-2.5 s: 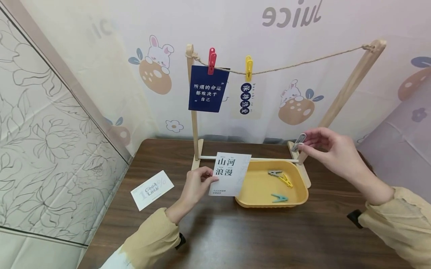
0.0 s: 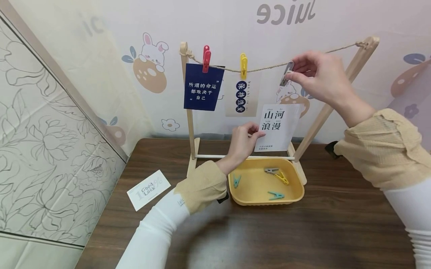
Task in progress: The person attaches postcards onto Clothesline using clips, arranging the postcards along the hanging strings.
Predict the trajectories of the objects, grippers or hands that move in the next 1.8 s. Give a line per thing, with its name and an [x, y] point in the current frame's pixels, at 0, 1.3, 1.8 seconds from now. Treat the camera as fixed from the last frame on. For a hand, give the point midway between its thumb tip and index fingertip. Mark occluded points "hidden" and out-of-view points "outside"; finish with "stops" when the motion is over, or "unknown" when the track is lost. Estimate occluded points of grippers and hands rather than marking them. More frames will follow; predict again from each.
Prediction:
white postcard with black Chinese characters: [277, 127] [283, 97] [278, 93]
gray clothespin: [287, 74] [292, 52] [289, 49]
left hand: [271, 132] [276, 105] [273, 99]
right hand: [298, 69] [303, 45] [299, 43]

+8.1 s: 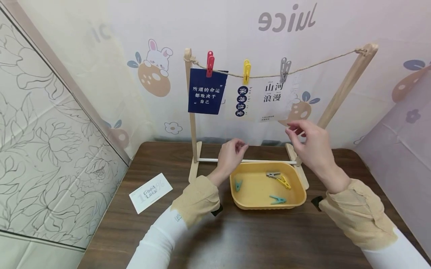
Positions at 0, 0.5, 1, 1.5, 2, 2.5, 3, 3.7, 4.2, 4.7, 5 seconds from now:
left hand: [253, 145] [246, 162] [240, 172] [236, 177] [237, 184] stops
right hand: [295, 128] [285, 153] [279, 175] [280, 185] [281, 190] [279, 197] stops

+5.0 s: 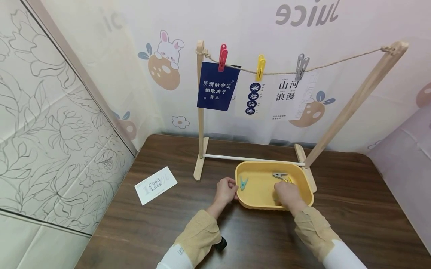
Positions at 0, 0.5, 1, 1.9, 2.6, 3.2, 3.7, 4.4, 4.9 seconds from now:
teal clothespin: hidden hidden hidden [278, 187] [281, 187] [282, 191] [286, 193] stops
left hand: [244, 185] [244, 186] [244, 186] [237, 182] [206, 177] [177, 178] [161, 180] [163, 185] [163, 184]
right hand: [286, 201] [285, 201] [285, 201] [281, 189] [289, 186] [294, 191] [298, 194] stops

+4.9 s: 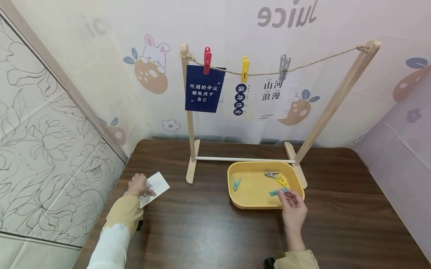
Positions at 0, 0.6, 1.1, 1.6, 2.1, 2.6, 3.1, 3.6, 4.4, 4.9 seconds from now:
teal clothespin: [277, 192] [278, 192] [278, 192] [280, 190] [281, 187] [283, 186] [293, 182] [306, 168] [315, 139] [320, 121]
white Good Luck postcard: [149, 190] [147, 189] [145, 188] [145, 190] [144, 187] [155, 186] [177, 184] [197, 183] [228, 172] [246, 160]
left hand: [155, 189] [152, 189] [147, 185] [144, 181] [146, 180] [154, 180] [173, 182] [193, 181] [223, 173] [240, 160]
right hand: [290, 193] [290, 193] [291, 193] [293, 191] [294, 188] [297, 187] [307, 181] [318, 168] [327, 142] [331, 123]

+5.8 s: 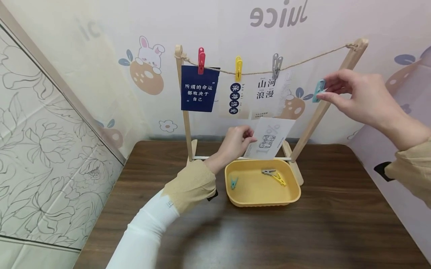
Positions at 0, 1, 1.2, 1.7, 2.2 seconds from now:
teal clothespin: [319, 91] [325, 69] [327, 64] [337, 51] [341, 42]
white Good Luck postcard: [269, 138] [293, 114] [296, 110] [305, 101] [311, 94]
left hand: [261, 138] [286, 113] [289, 110] [296, 103] [303, 98]
right hand: [331, 90] [338, 65] [341, 60] [350, 47] [353, 37]

